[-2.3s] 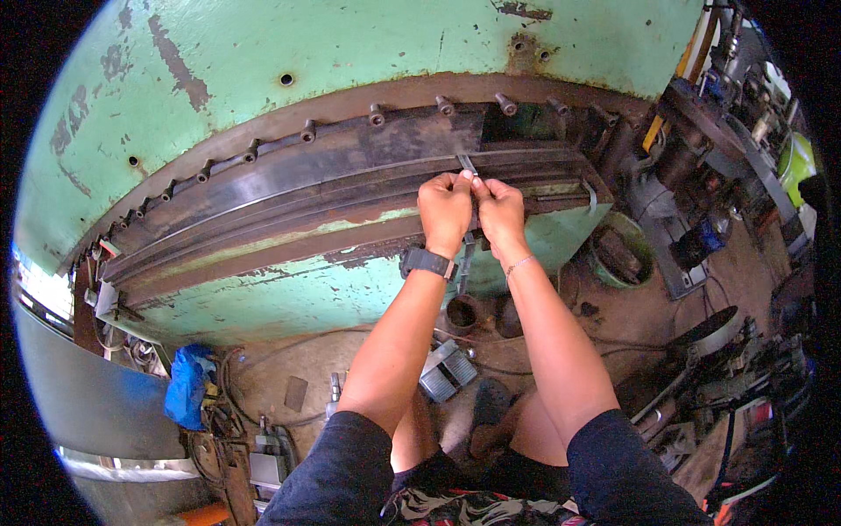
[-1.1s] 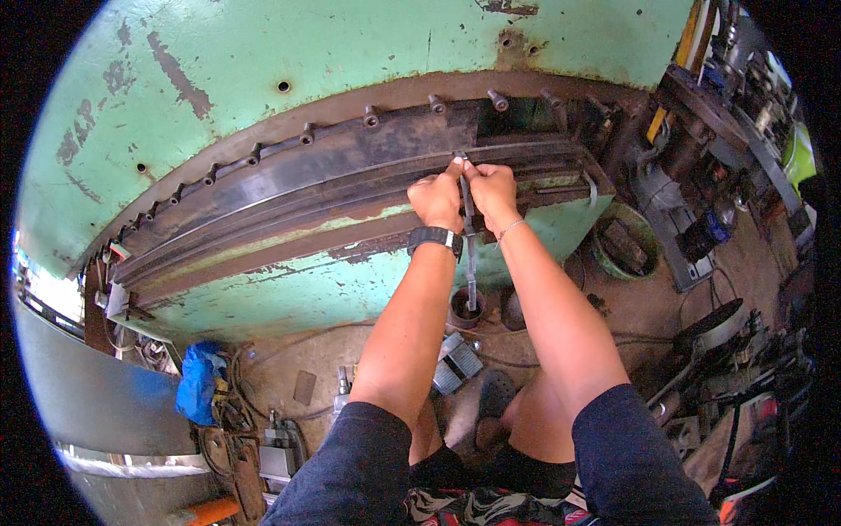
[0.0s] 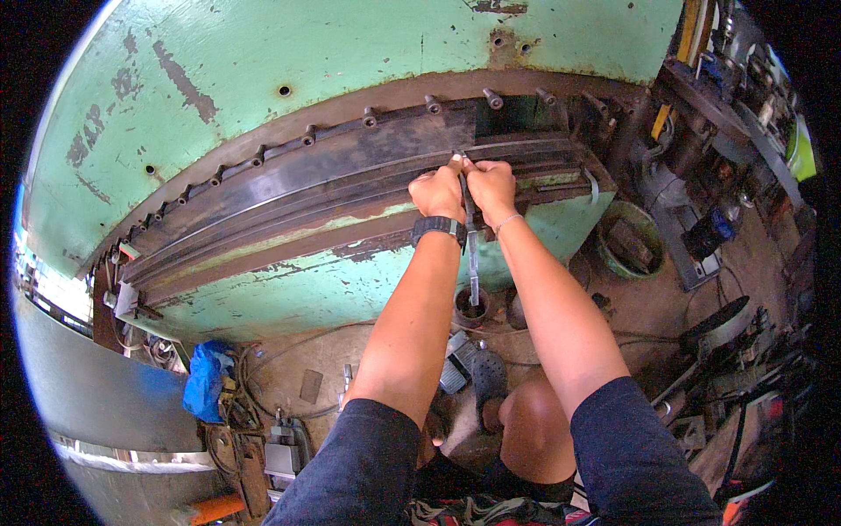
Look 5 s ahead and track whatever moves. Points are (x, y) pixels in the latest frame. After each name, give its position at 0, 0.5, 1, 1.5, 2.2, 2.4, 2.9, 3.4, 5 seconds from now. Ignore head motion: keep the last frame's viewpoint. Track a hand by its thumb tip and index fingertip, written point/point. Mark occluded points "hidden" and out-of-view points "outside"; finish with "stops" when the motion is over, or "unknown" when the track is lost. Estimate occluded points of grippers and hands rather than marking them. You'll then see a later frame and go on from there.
left hand: (452, 157)/(449, 173) (452, 158)/(449, 175) (454, 158)/(451, 174) (454, 159)/(449, 175) (454, 158)/(451, 177) (454, 159)/(449, 179) (454, 157)/(449, 174) (452, 158)/(453, 174) (487, 206)/(487, 205)

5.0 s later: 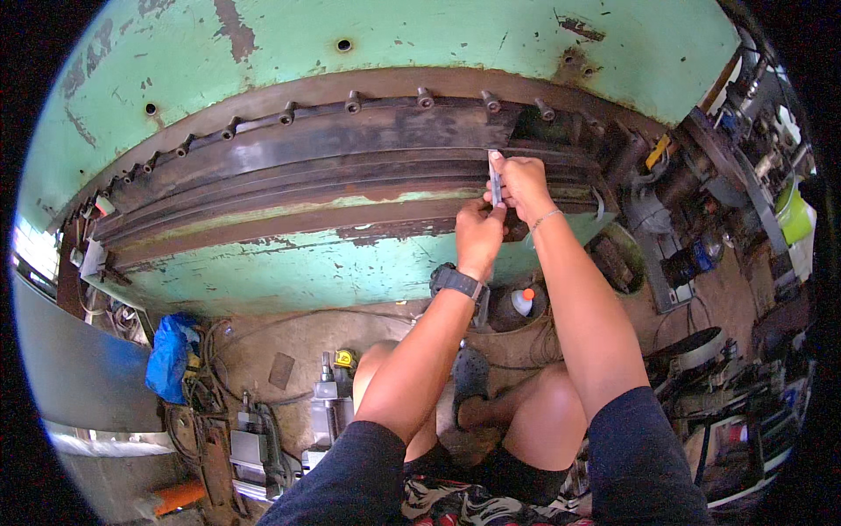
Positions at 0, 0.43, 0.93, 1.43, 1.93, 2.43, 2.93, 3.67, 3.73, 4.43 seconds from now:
bent metal strip: (498, 221) (497, 217) (498, 219) (498, 219) (499, 222) (507, 220) (508, 229) (528, 242) (529, 243) (572, 279)
left hand: (501, 205)/(499, 204) (500, 201)/(498, 201) (502, 200)/(501, 199) (503, 199)/(503, 199) (501, 202)/(502, 199) (508, 213)/(505, 201) (500, 219)/(509, 210) (524, 224)/(530, 226) (524, 224)/(531, 225) (565, 302)/(565, 305)
right hand: (491, 152)/(492, 172) (491, 148)/(492, 169) (492, 148)/(490, 166) (492, 145)/(493, 165) (490, 149)/(488, 168) (497, 148)/(496, 169) (496, 149)/(496, 169) (519, 157)/(519, 175) (518, 157)/(519, 175) (571, 218)/(569, 239)

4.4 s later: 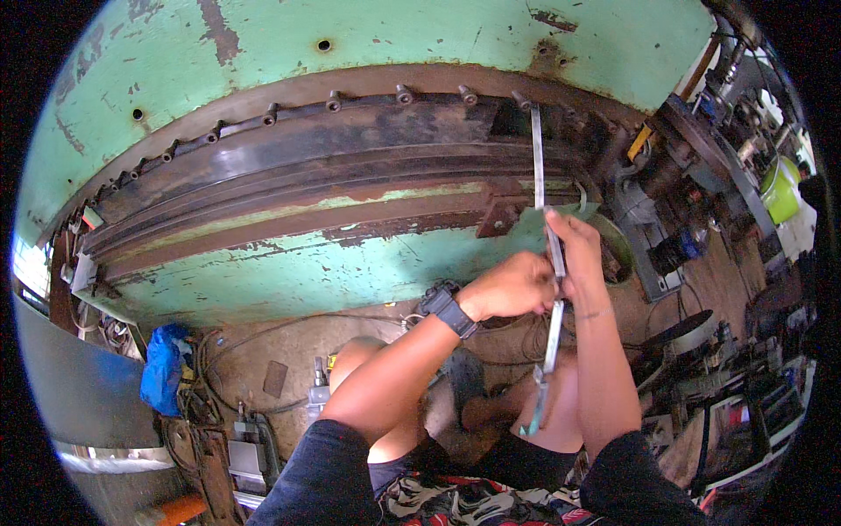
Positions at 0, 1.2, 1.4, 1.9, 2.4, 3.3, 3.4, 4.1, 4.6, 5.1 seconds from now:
bent metal strip: (559, 270) (572, 248) (567, 228) (563, 219) (549, 223) stops
left hand: (554, 292)/(554, 296) (561, 250)/(564, 275) (582, 259)/(585, 270) (564, 234)/(561, 239) (553, 231)/(549, 235) (547, 233)/(541, 241) (548, 234)/(541, 241) (546, 231)/(541, 238) stops
right hand: (554, 210)/(554, 230) (519, 171)/(521, 191) (512, 151)/(511, 175) (571, 293)/(582, 244) (557, 294)/(565, 246) (554, 295)/(560, 244) (553, 294)/(560, 244) (552, 292)/(557, 240) stops

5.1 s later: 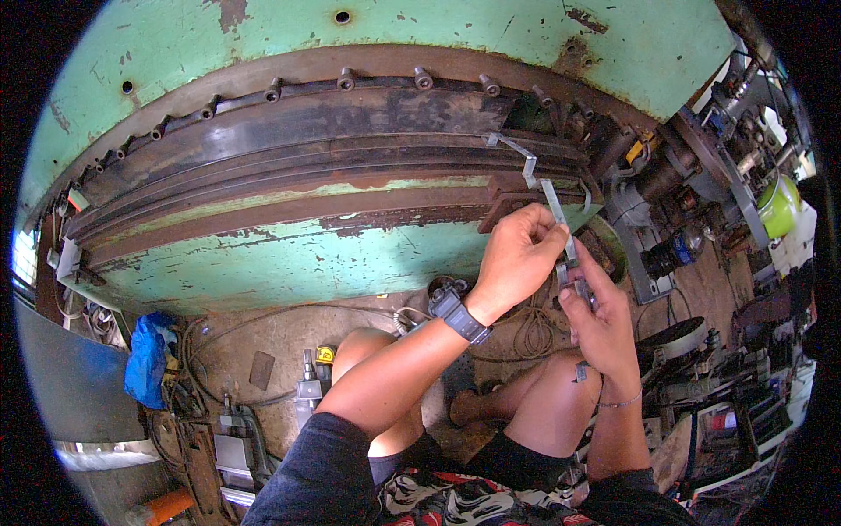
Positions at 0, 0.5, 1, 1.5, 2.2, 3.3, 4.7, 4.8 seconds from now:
bent metal strip: (561, 221) (570, 216) (575, 215) (579, 210) (581, 204) (580, 231) (500, 288) (490, 289)
left hand: (562, 228)/(556, 238) (563, 219)/(559, 236) (557, 214)/(555, 234) (556, 212)/(554, 234) (544, 201)/(545, 225) (584, 210)/(576, 212) (435, 234)/(451, 225) (439, 238)/(457, 228)
right hand: (565, 292)/(574, 240) (574, 284)/(583, 231) (581, 280)/(585, 226) (585, 276)/(588, 222) (590, 266)/(589, 216) (589, 305)/(595, 254) (538, 357)/(530, 333) (521, 357)/(509, 338)

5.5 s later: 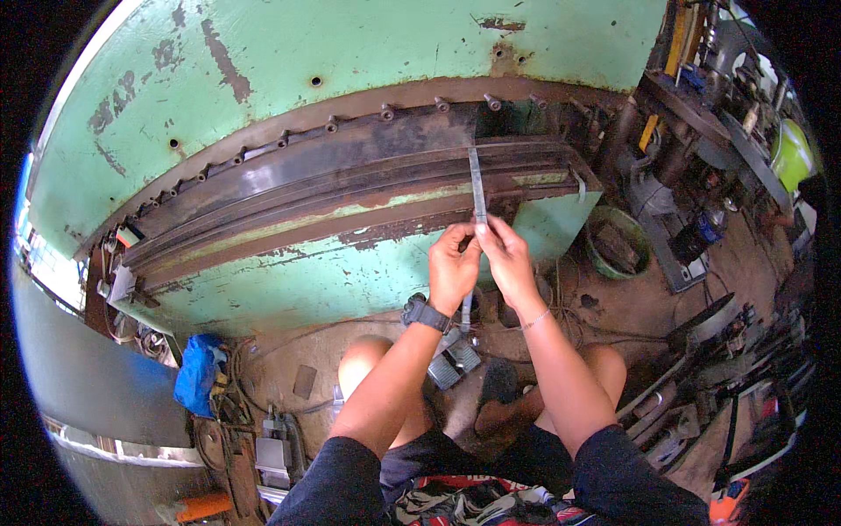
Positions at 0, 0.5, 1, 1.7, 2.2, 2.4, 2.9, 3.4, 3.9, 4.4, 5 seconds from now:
bent metal strip: (480, 226) (463, 211) (457, 222) (458, 235) (458, 238) (461, 234) (457, 233) (466, 235) stops
left hand: (480, 231)/(478, 227) (467, 192)/(464, 195) (462, 188)/(461, 185) (464, 171)/(459, 178) (459, 168)/(459, 176) (456, 162)/(456, 175) (451, 170)/(453, 179) (453, 171)/(451, 189) stops
right hand: (481, 227)/(476, 220) (468, 172)/(457, 181) (462, 184)/(459, 181) (459, 174)/(459, 183) (455, 168)/(456, 175) (456, 163)/(459, 172) (451, 162)/(461, 181) stops

